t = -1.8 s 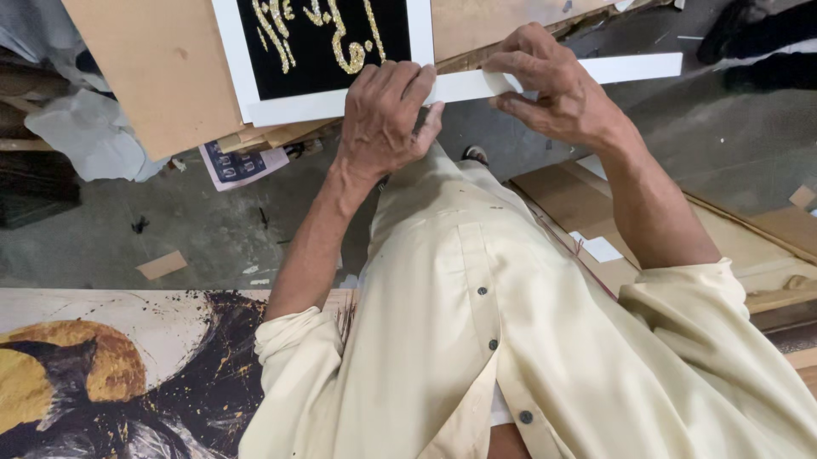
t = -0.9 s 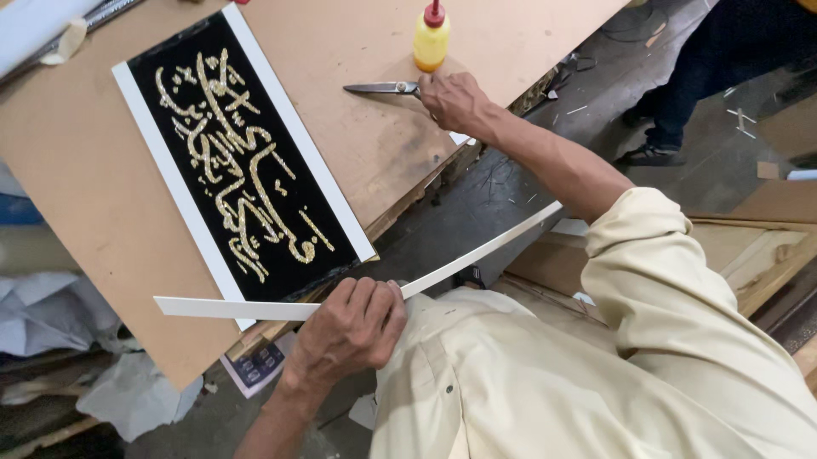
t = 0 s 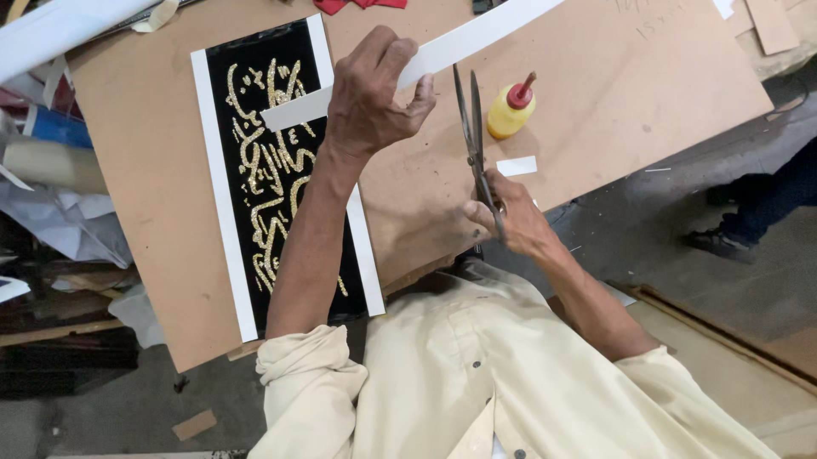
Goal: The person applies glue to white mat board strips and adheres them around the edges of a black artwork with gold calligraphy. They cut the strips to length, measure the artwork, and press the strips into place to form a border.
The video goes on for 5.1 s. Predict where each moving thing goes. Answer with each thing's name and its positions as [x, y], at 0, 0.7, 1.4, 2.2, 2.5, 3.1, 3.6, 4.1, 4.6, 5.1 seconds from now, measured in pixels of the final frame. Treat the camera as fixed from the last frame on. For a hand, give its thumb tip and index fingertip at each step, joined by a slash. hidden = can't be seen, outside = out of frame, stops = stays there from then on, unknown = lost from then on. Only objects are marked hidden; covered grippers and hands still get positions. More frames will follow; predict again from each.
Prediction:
white mat board strip: [402, 69] [419, 62] [322, 78] [361, 185] [404, 201] [445, 103] [422, 132] [413, 137] [410, 103] [406, 58]
white mat board strip: hidden hidden outside [511, 14] [519, 21] [546, 41] [475, 97] [419, 118] [439, 90] [410, 56]
metal scissors with black handles: [475, 156] [460, 110] [461, 174] [485, 216] stops
left hand: [427, 74]/[412, 51] [440, 69]/[428, 46] [384, 25]/outside [347, 116]/[335, 104] [389, 103]/[387, 97] outside [361, 44]/[377, 41] [364, 63]/[382, 53] [414, 23]/[417, 32] [421, 45]/[405, 28]
right hand: [463, 205]/[481, 202] [463, 160]/[485, 163] [471, 202]/[492, 195] [561, 25]/[532, 8] unknown

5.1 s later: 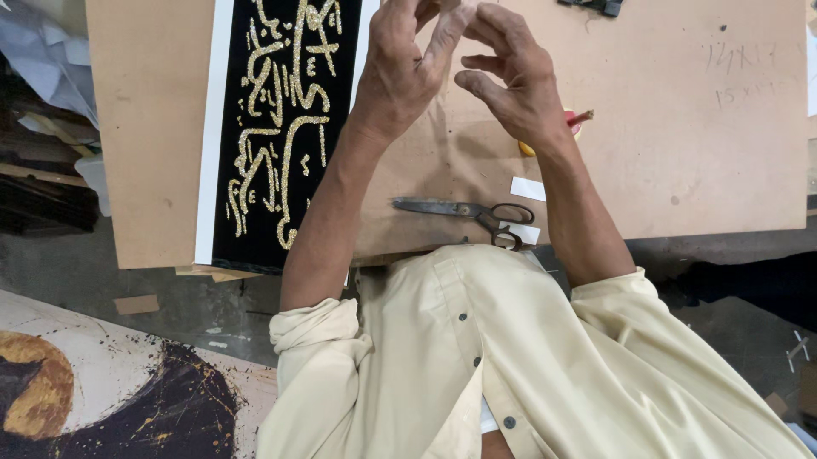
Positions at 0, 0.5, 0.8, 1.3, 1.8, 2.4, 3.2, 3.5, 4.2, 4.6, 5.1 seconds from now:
white mat board strip: [449, 26] [461, 64] [457, 57] [458, 50] [416, 48] [361, 46] [352, 100] [352, 99] [359, 91] [399, 105] [396, 137]
white mat board strip: [453, 26] [463, 64] [459, 57] [460, 50] [446, 35] [429, 16] [398, 83] [398, 82] [362, 93] [400, 108] [397, 139]
metal scissors with black handles: [465, 210] [465, 210] [465, 210] [465, 210] [466, 224] [492, 211] [472, 117] [470, 113] [481, 107] [477, 150] [475, 116]
small white mat board scrap: [527, 189] [527, 189] [527, 189] [527, 189] [527, 189] [527, 189] [527, 189] [527, 189] [527, 189] [527, 189] [554, 183]
left hand: [469, 18]/outside [474, 40]/[471, 6] [468, 51]/[466, 15] [471, 60]/[465, 17] [416, 68]/[429, 49] [387, 43]/outside [392, 95]/[403, 66] [396, 92]/[406, 62] [408, 87]/[419, 64] [441, 56]/[427, 39] [379, 45]/[385, 59]
right hand: [458, 76]/[475, 10] [456, 85]/[454, 40] [453, 91]/[448, 51] [447, 94]/[443, 65] [516, 261]/[503, 225] [519, 239]/[533, 226] [468, 170]/[479, 173] [463, 170]/[479, 173] [468, 157]/[494, 181] [469, 189]/[493, 186] [532, 234]/[532, 202]

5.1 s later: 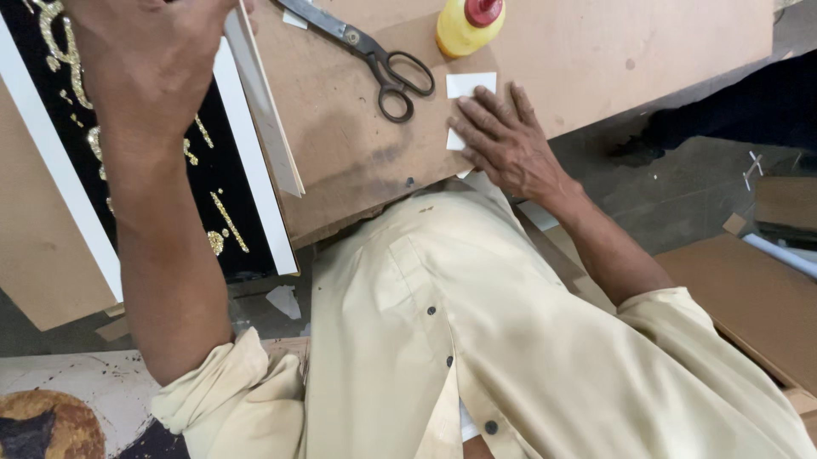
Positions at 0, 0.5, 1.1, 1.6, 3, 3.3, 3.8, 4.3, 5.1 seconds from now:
white mat board strip: [266, 89] [210, 85] [287, 70] [326, 76] [328, 111] [327, 103] stops
white mat board strip: [271, 89] [217, 83] [296, 69] [334, 77] [432, 107] [409, 114] [348, 90] [350, 135] [409, 209]
yellow glue bottle with red nozzle: [468, 24] [468, 24] [468, 24] [468, 24] [468, 24] [468, 24] outside [515, 141] [584, 380]
small white mat board scrap: [471, 85] [560, 16] stops
small white mat board scrap: [458, 139] [490, 14] stops
short white mat board offcut: [295, 18] outside hidden hidden hidden hidden hidden hidden hidden
left hand: outside outside outside outside [351, 49]/[310, 14] [408, 102]/[404, 63] [321, 62]/[371, 67] [357, 115]/[373, 108] [413, 184]/[430, 198]
right hand: [465, 147]/[456, 112] [350, 11]/outside [350, 31]/outside [351, 92]/[339, 78] [454, 118]/[438, 118] [425, 141]/[418, 122] [452, 3]/outside [545, 130]/[571, 85] [556, 299]/[639, 307]

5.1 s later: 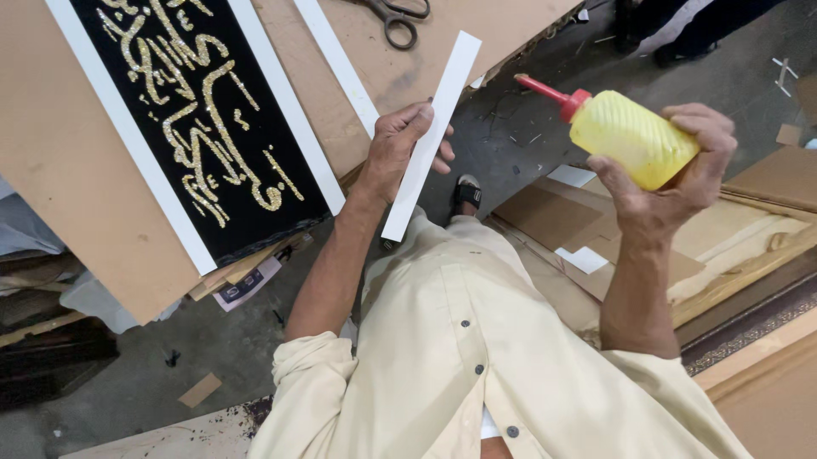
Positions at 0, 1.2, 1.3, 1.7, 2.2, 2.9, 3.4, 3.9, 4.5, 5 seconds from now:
white mat board strip: [431, 136] [460, 120] [460, 120] [463, 121] [474, 133] [479, 134] [480, 133] [477, 119] [468, 112] [472, 100]
yellow glue bottle with red nozzle: [628, 138] [665, 67] [668, 66] [647, 67] [678, 63] [662, 71] [678, 64] [625, 106] [630, 93] [606, 95]
left hand: [429, 108]/[448, 123] [461, 86]/[477, 69] [461, 87]/[476, 71] [463, 88]/[478, 72] [478, 98]/[492, 86] [484, 100]/[501, 84] [487, 101]/[504, 89] [478, 87]/[500, 78] [468, 75]/[493, 71] [467, 64]/[494, 56]
right hand: [592, 154]/[675, 123] [648, 68]/[714, 52] [642, 76]/[712, 60] [627, 65]/[692, 54] [648, 70]/[728, 34] [655, 75]/[707, 64] [669, 64]/[723, 59] [633, 88]/[687, 76] [610, 107]/[660, 97] [583, 118]/[630, 106]

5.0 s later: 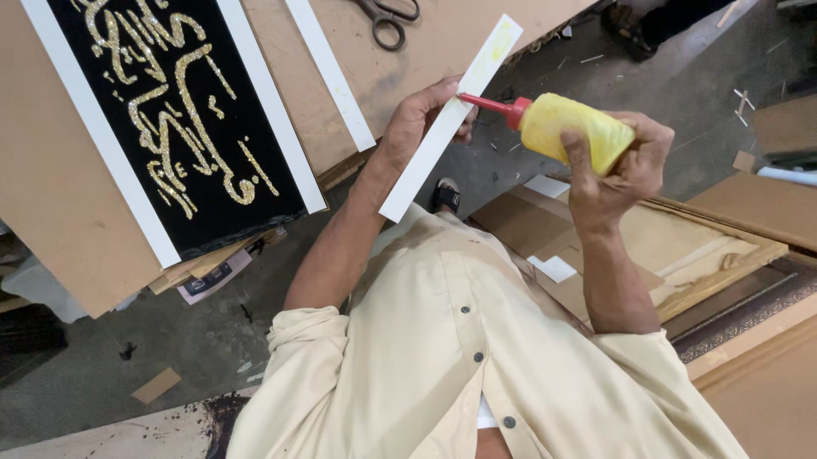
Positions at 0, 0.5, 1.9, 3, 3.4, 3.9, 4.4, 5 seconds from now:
white mat board strip: [451, 119] [450, 111] [457, 100] [446, 96] [432, 97] [406, 114] [368, 121] [352, 72]
yellow glue bottle with red nozzle: [573, 133] [556, 164] [482, 223] [570, 130] [702, 32] [537, 4] outside outside
left hand: [447, 85]/[475, 79] [448, 76]/[469, 80] [459, 66]/[477, 81] [446, 60]/[462, 73] [432, 62]/[449, 68] [393, 78]/[410, 62] [358, 92]/[361, 71] [370, 49]/[355, 65]
right hand: [552, 150]/[595, 143] [538, 177]/[582, 169] [494, 212]/[535, 202] [551, 141]/[595, 131] [705, 36]/[729, 40] outside outside [400, 130]/[397, 84]

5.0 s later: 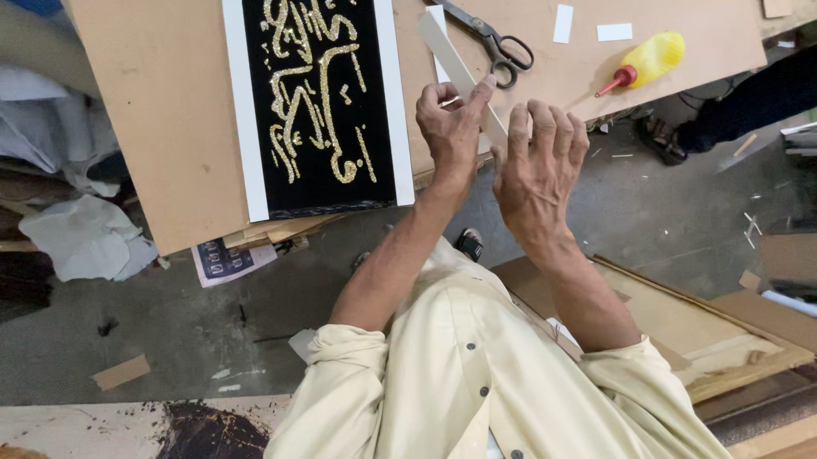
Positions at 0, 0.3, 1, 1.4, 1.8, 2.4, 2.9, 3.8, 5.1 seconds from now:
white mat board strip: [470, 92] [473, 99] [391, 168] [337, 200] [335, 201] [336, 203] [338, 205] [338, 207] [332, 206]
left hand: [488, 78]/[464, 91] [493, 85]/[469, 99] [308, 231]/[234, 222] [297, 231]/[241, 203] [291, 222]/[274, 201] [288, 219]/[284, 211] [281, 225]/[277, 216] [271, 226]/[271, 217] [284, 236]/[259, 216]
right hand: [498, 149]/[518, 105] [499, 145]/[506, 118] [434, 186]/[432, 162] [387, 207]/[378, 187] [383, 208]/[374, 189] [384, 210]/[372, 191] [410, 200]/[417, 159] [416, 210]/[415, 197] [412, 195]/[412, 198]

